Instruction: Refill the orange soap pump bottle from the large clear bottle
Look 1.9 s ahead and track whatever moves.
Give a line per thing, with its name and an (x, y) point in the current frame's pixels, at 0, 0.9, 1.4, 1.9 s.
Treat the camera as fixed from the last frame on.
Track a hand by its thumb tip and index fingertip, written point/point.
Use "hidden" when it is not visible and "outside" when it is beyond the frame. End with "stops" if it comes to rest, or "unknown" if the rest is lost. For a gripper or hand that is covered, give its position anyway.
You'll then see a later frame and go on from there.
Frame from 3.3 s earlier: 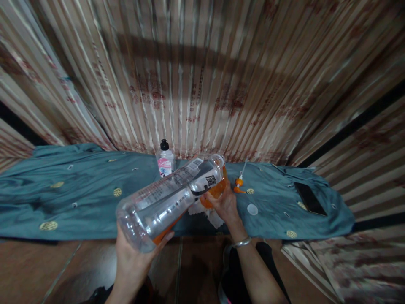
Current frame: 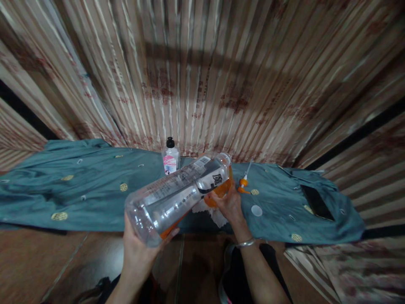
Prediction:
large clear plastic bottle: (178, 197) (187, 195) stops
left hand: (174, 220)/(146, 201) (180, 223)/(153, 200) (180, 227)/(153, 196) (179, 226)/(153, 196)

